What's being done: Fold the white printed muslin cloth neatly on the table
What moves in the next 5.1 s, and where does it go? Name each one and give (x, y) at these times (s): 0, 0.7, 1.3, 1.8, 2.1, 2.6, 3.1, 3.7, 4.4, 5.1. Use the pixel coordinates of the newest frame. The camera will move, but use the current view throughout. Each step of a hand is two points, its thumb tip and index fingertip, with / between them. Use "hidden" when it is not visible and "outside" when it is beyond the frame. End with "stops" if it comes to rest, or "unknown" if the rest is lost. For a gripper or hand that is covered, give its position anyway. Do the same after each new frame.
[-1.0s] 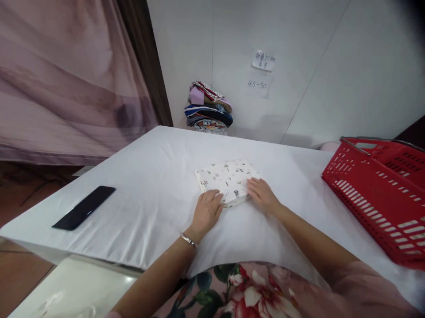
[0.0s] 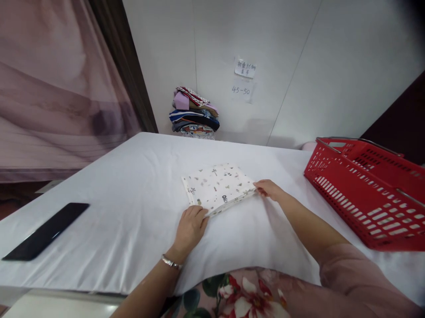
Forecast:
left hand: (206, 217)/(209, 213) (206, 217)/(209, 212) (205, 217)/(208, 215) (206, 217)/(208, 215) (206, 218)/(208, 215) (205, 218)/(208, 216) (183, 191)/(184, 186) (181, 178)/(188, 175) (184, 179)/(188, 179) (179, 180)/(185, 177)
right hand: (252, 185)/(256, 187) (251, 187)/(254, 187) (254, 188)/(256, 186) (250, 189)/(247, 180) (244, 203)/(241, 190) (226, 218)/(220, 201) (207, 222)/(201, 204) (202, 226)/(193, 214) stops

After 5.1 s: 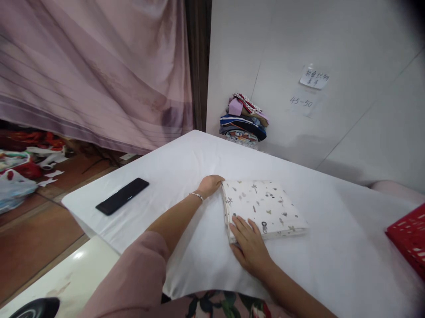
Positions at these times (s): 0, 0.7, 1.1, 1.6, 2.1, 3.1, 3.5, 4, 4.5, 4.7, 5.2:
left hand: (219, 183)/(225, 181) (220, 185)/(225, 185) (241, 205)/(245, 195) (239, 208)/(242, 199) (252, 228)/(252, 212) (236, 218)/(228, 199) (229, 205)/(221, 188) (217, 216)/(218, 214) (221, 223)/(220, 221) (220, 221)/(220, 222) (218, 219)/(219, 221)
right hand: (236, 244)/(229, 225) (235, 244)/(229, 225) (234, 244)/(228, 224) (264, 232)/(260, 215) (276, 211)/(277, 198) (285, 206)/(285, 207) (285, 214)/(285, 215) (265, 221)/(259, 214) (230, 218)/(226, 219) (231, 217)/(227, 218) (228, 223)/(226, 220)

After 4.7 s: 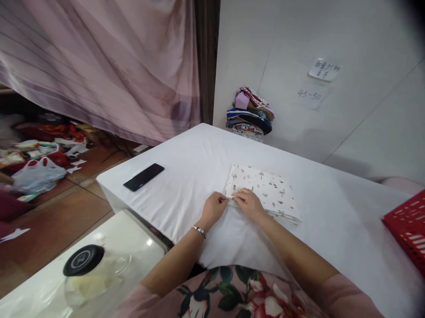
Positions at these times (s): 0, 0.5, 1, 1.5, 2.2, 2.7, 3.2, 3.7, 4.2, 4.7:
left hand: (226, 201)/(225, 202) (224, 199)/(225, 201) (228, 198)/(230, 198) (240, 193)/(241, 192) (232, 184)/(231, 179) (234, 193)/(230, 184) (245, 191)/(240, 181) (247, 180)/(240, 171) (238, 176)/(233, 168) (237, 178)/(231, 171)
right hand: (235, 197)/(231, 198) (233, 202)/(231, 200) (236, 204)/(230, 199) (279, 222)/(274, 210) (293, 204)/(294, 199) (292, 206)/(296, 196) (268, 187)/(271, 179) unknown

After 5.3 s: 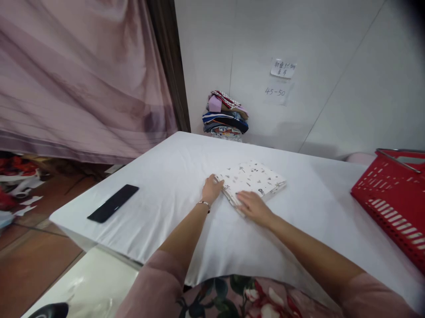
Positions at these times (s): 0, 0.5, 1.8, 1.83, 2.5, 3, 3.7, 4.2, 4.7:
left hand: (223, 181)/(215, 175) (228, 200)/(229, 200) (244, 214)/(244, 217) (244, 214)/(244, 217) (244, 214)/(244, 217) (242, 215)/(242, 211) (241, 213)/(244, 210) (242, 211)/(242, 211) (243, 213)/(244, 207)
right hand: (239, 207)/(235, 199) (247, 210)/(242, 203) (251, 207)/(245, 202) (251, 207)/(245, 202) (249, 211)/(242, 209) (249, 212)/(242, 210) (278, 186)/(273, 183) (283, 177)/(284, 182) (282, 179)/(281, 181)

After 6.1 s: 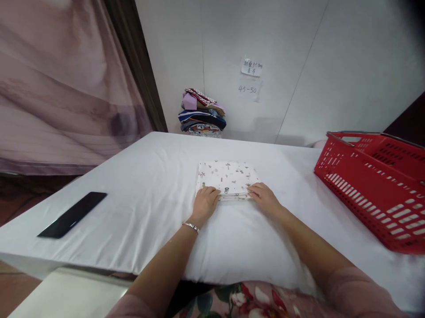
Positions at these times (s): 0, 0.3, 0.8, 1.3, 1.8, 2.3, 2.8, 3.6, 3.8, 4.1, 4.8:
white printed muslin cloth: (227, 179) (227, 179) (228, 179) (228, 180) (228, 180) (229, 180) (228, 180) (226, 178) (224, 177) (231, 182) (231, 213)
left hand: (218, 195)/(222, 193) (218, 195)/(221, 194) (216, 202)/(220, 194) (212, 199)/(219, 194) (210, 198)/(219, 192) (207, 195)/(218, 182) (212, 203)/(219, 192) (210, 194)/(216, 183) (201, 191)/(208, 180) (189, 181)/(193, 159) (198, 185)/(199, 183)
right hand: (251, 193)/(246, 191) (251, 194)/(246, 193) (254, 199)/(247, 193) (261, 198)/(248, 191) (261, 198)/(248, 191) (258, 198)/(247, 187) (260, 198)/(246, 187) (263, 188)/(247, 180) (263, 184)/(248, 178) (277, 169)/(265, 157) (243, 177)/(240, 175)

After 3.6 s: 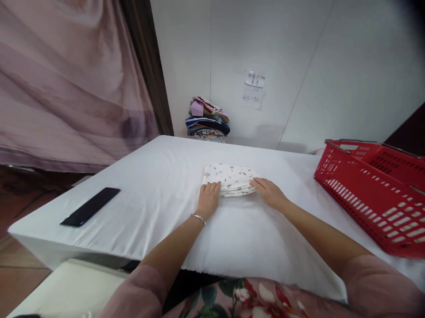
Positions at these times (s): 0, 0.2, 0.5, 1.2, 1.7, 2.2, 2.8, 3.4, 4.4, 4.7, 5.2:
white printed muslin cloth: (230, 179) (229, 178) (236, 180) (234, 213) (233, 214) (232, 213) (232, 214) (232, 215) (232, 185) (230, 184) (234, 183)
left hand: (214, 194)/(221, 183) (206, 190)/(214, 180) (199, 178)/(203, 159) (204, 185)/(205, 183) (205, 191)/(203, 187) (203, 184)/(200, 187) (202, 188)/(202, 187) (202, 185)/(200, 188) (205, 194)/(206, 190) (206, 195)/(205, 194) (216, 202)/(214, 203)
right hand: (264, 189)/(250, 182) (264, 186)/(251, 179) (277, 171)/(267, 159) (245, 179)/(243, 178) (235, 184)/(235, 186) (234, 183)/(234, 184) (233, 183)/(231, 186) (233, 181)/(233, 185) (232, 162)/(229, 151) (231, 170)/(229, 160) (252, 182)/(255, 173)

